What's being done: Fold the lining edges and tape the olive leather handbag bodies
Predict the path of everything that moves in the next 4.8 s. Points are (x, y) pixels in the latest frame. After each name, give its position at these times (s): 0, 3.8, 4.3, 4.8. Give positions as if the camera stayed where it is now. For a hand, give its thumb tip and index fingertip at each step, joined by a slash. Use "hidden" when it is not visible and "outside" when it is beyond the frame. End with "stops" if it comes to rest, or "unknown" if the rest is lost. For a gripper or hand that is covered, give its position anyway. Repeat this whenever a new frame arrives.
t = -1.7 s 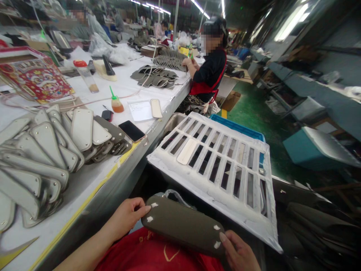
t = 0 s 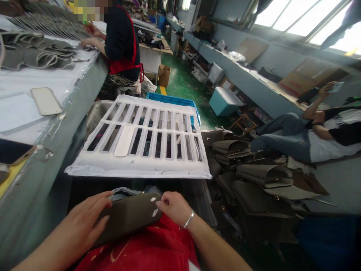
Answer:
olive leather handbag body: (125, 217) hidden hidden (62, 249)

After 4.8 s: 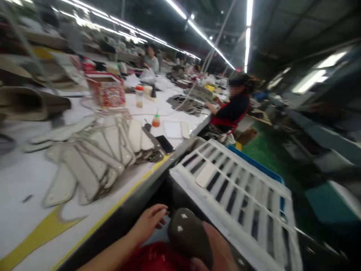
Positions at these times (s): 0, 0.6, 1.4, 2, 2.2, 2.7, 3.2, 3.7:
olive leather handbag body: (195, 239) (211, 242) (211, 245) (210, 244) (211, 246) (210, 247) (211, 247) (209, 250)
left hand: (168, 211)/(169, 211) (185, 217)/(178, 220) (185, 218)/(178, 216) (185, 218)/(178, 216) (186, 217)/(179, 215) (186, 220)/(180, 213) (197, 257)/(204, 225) (199, 254)/(205, 227)
right hand: (191, 264)/(199, 228) (185, 244)/(194, 213) (185, 244)/(194, 213) (187, 249)/(187, 220) (191, 252)/(194, 219) (198, 260)/(204, 227) (201, 265)/(207, 226) outside/(220, 236)

